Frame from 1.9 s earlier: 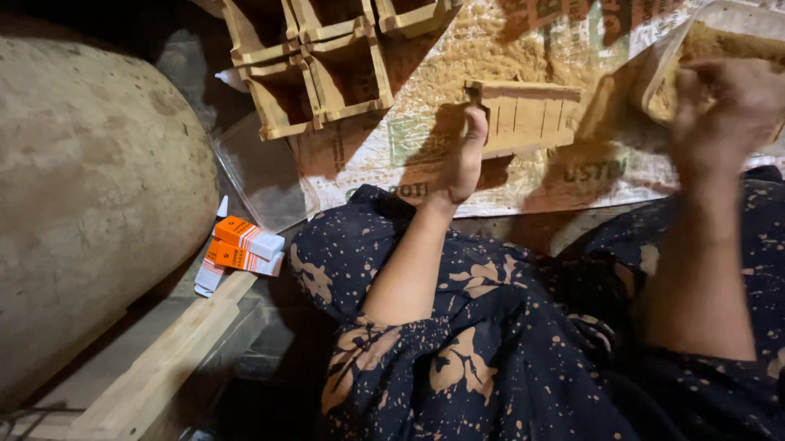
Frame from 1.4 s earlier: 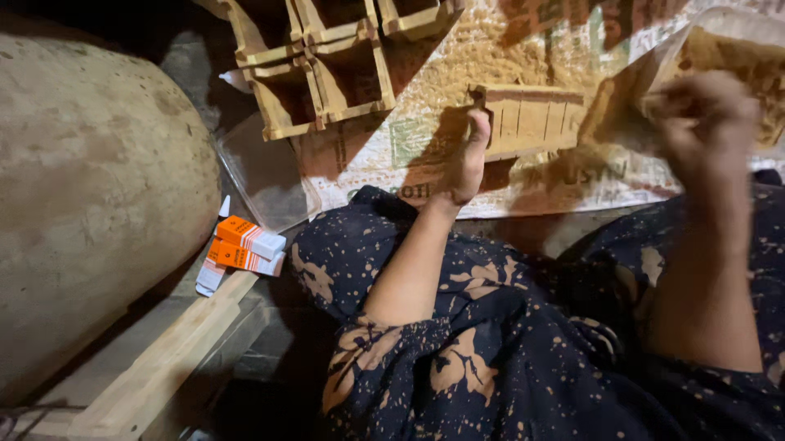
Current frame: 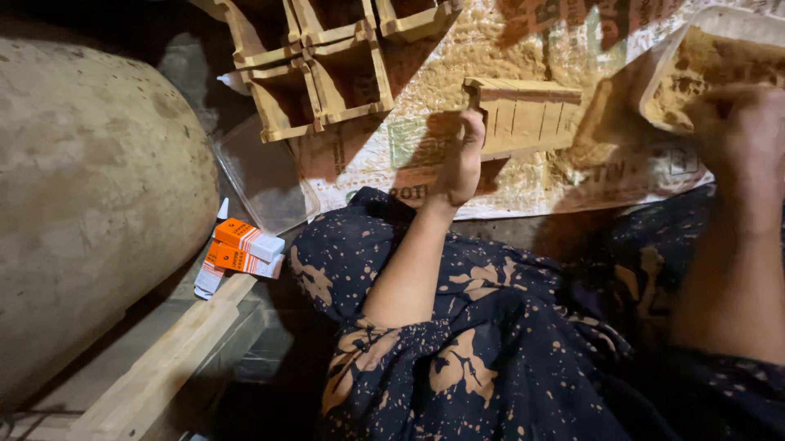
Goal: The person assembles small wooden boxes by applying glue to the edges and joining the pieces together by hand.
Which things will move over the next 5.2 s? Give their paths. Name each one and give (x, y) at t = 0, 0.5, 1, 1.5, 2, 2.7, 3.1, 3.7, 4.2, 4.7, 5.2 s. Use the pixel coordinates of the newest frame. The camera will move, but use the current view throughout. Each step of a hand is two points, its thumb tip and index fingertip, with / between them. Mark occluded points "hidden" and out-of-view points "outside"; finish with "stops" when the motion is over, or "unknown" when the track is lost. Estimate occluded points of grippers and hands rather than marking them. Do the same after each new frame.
small slatted wooden box: (525, 118) (527, 114) (528, 126) (532, 129) (498, 88) (492, 117) (522, 115) (519, 117) (519, 119) (522, 121) (527, 116)
white glue bottle: hidden hidden hidden hidden outside outside outside (541, 182) (531, 188) (526, 193) (526, 192)
left hand: (476, 117)/(495, 138) (476, 112)/(479, 136) (496, 127)/(500, 131) (477, 143)/(490, 126) (447, 150)/(444, 115) (468, 156)/(455, 125) (467, 128)/(504, 102) (468, 121)/(471, 148) (464, 126)/(478, 153) (468, 126)/(486, 142) (478, 118)/(503, 93)
right hand: (701, 106)/(701, 108) (581, 143)/(586, 151) (543, 149)/(583, 106) (541, 148)/(588, 102) outside outside (774, 188)/(775, 167) (539, 183)/(550, 170) (533, 185)/(539, 176) (524, 192)/(532, 186) (524, 191)/(531, 186)

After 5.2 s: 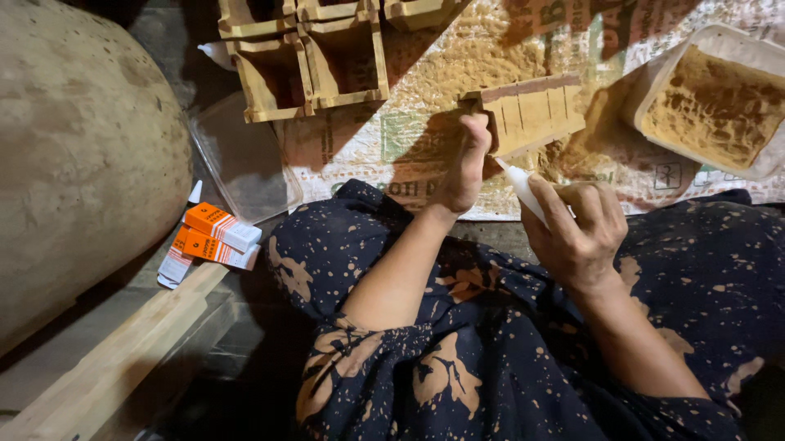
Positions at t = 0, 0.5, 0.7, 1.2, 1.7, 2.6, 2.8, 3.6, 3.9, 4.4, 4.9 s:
small slatted wooden box: (529, 114) (526, 115) (526, 115) (524, 117) (516, 119) (496, 109) (499, 91) (485, 106) (498, 90) (550, 95) (550, 105)
white glue bottle: (527, 191) (541, 184) (545, 180) (561, 175) (576, 170) (670, 149) outside (762, 226) outside outside outside
left hand: (480, 111)/(504, 89) (476, 116)/(493, 105) (480, 118)/(492, 112) (490, 119)/(493, 132) (457, 125)/(483, 114) (492, 143)/(458, 109) (476, 150)/(519, 124) (487, 127)/(458, 129) (485, 142)/(498, 124) (556, 151)/(560, 102) (500, 115)/(503, 120)
right hand: (523, 190)/(532, 185) (537, 182)/(549, 179) (546, 178)/(556, 176) (562, 174)/(574, 170) (584, 171)/(592, 164) (687, 163)/(711, 156) outside (759, 224)/(782, 229) outside (697, 138)/(751, 97) (648, 133)/(684, 99)

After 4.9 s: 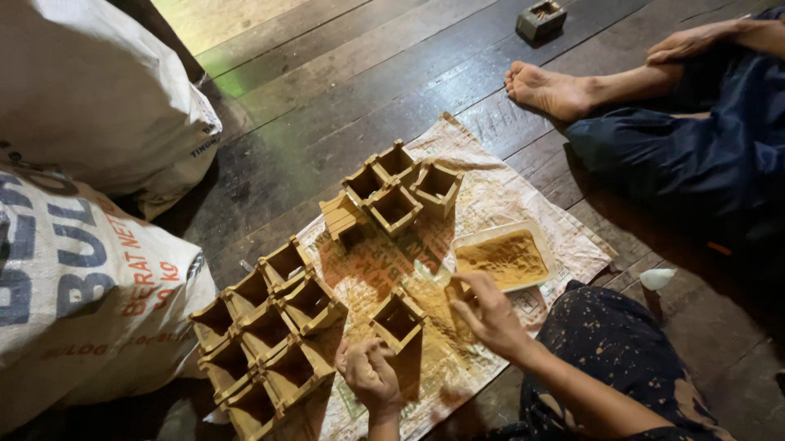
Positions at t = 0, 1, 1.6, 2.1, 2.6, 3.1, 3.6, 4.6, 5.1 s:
small slatted wooden box: (396, 322) (394, 322) (405, 332) (409, 333) (410, 332) (411, 332) (410, 331) (412, 332) (413, 326)
left hand: (372, 345)/(381, 344) (420, 341)/(358, 308) (423, 355)/(372, 310) (418, 362)/(384, 317) (419, 358)/(388, 315) (415, 360)/(388, 314) (413, 360)/(380, 312) (431, 354)/(403, 317) (426, 350)/(394, 313)
right hand: (454, 302)/(451, 281) (477, 256)/(484, 256) (485, 275)/(485, 280) (427, 309)/(424, 302) (424, 302)/(424, 291) (427, 318)/(427, 292) (453, 285)/(451, 281) (410, 319)/(408, 322) (431, 323)/(424, 326)

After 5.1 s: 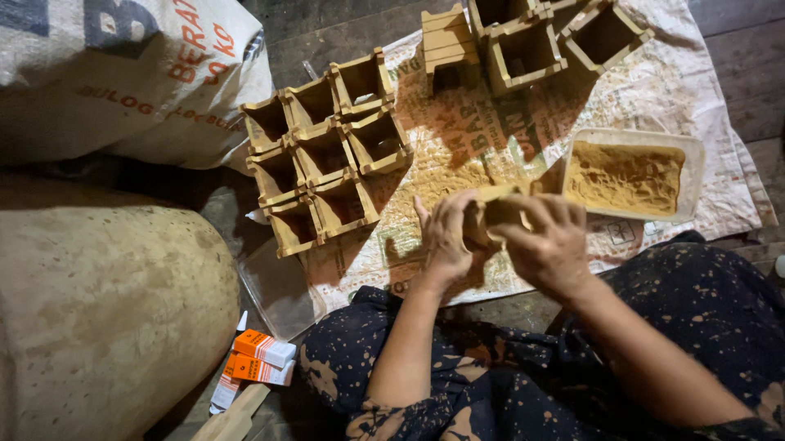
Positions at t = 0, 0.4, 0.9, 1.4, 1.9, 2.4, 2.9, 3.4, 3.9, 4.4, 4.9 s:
small slatted wooden box: (493, 217) (479, 212) (480, 210) (481, 207) (481, 207) (482, 207) (478, 210) (475, 210) (474, 212) (479, 213) (474, 206)
left hand: (494, 247)/(478, 196) (491, 241)/(454, 186) (489, 245)/(454, 183) (484, 243)/(454, 179) (494, 239)/(457, 184) (495, 239)/(454, 183) (488, 238)/(454, 183) (467, 240)/(453, 184) (473, 242)/(456, 181) (466, 239)/(456, 188) (487, 231)/(451, 186)
right hand: (517, 223)/(508, 223) (664, 182)/(631, 184) (532, 226)/(530, 223) (518, 227)/(521, 217) (590, 181)/(596, 184) (560, 211)/(560, 210) (579, 187)/(580, 183) (567, 205)/(566, 203) (512, 228)/(512, 221) (556, 191)/(555, 187) (573, 190)/(573, 193)

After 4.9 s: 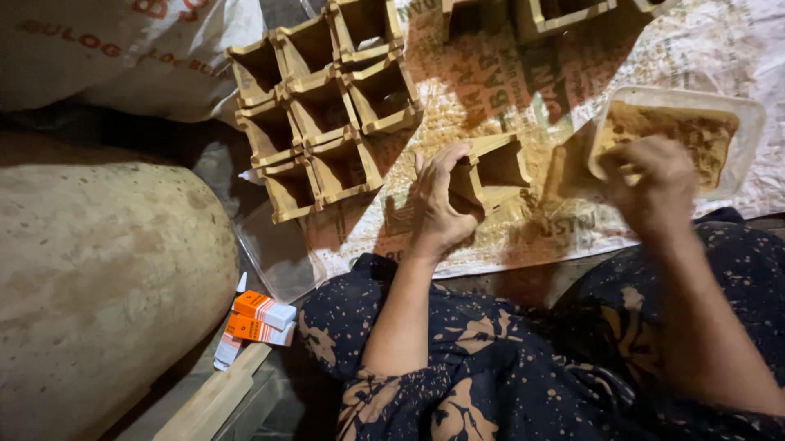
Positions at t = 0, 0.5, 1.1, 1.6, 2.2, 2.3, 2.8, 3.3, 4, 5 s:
left hand: (501, 203)/(465, 151) (492, 207)/(471, 151) (484, 212)/(469, 151) (477, 212)/(478, 161) (476, 220)/(494, 167) (475, 219)/(495, 168) (480, 206)/(471, 161) (499, 215)/(457, 151) (487, 221)/(482, 165) (499, 219)/(460, 158)
right hand: (603, 159)/(602, 163) (503, 208)/(495, 211) (552, 185)/(554, 200) (646, 162)/(643, 173) (521, 203)/(524, 198) (527, 201)/(528, 191) (616, 165)/(618, 156) (599, 179)/(597, 177) (544, 196)/(542, 187) outside

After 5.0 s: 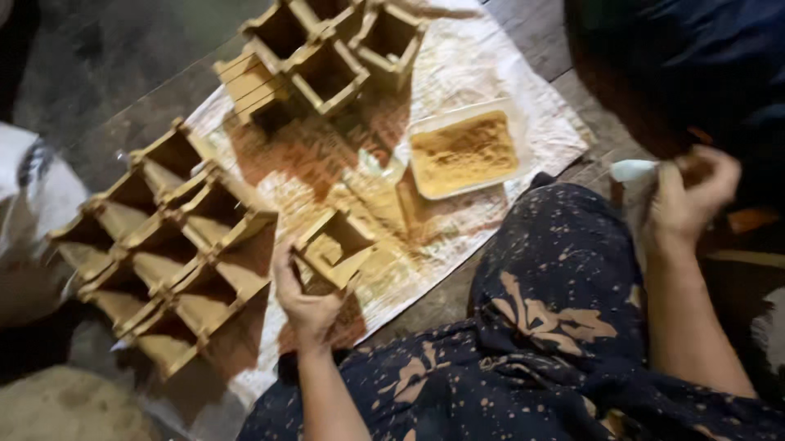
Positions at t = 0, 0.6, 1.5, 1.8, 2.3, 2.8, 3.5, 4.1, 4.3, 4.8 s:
small slatted wooden box: (334, 251) (333, 256) (334, 255) (336, 256) (341, 252) (340, 255) (359, 257) (364, 257) (366, 254) (372, 259)
white glue bottle: (635, 172) (600, 148) (419, 249) (415, 254) (414, 252) (428, 235) (411, 216) (427, 209) (416, 220) (392, 235)
left hand: (353, 274)/(294, 239) (346, 284)/(317, 245) (349, 278)/(316, 239) (353, 278)/(317, 238) (358, 273)/(312, 236) (361, 277)/(307, 236) (365, 278)/(329, 237) (364, 283)/(332, 237) (373, 277)/(337, 234) (386, 278)/(347, 234)
right hand: (662, 168)/(686, 151) (583, 158)/(585, 150) (418, 257)/(411, 239) (413, 258)/(406, 245) (413, 255)/(408, 246) (425, 239)/(423, 223) (415, 213)/(408, 206) (424, 210)/(427, 197) (412, 224)/(413, 207) (409, 229)/(387, 223)

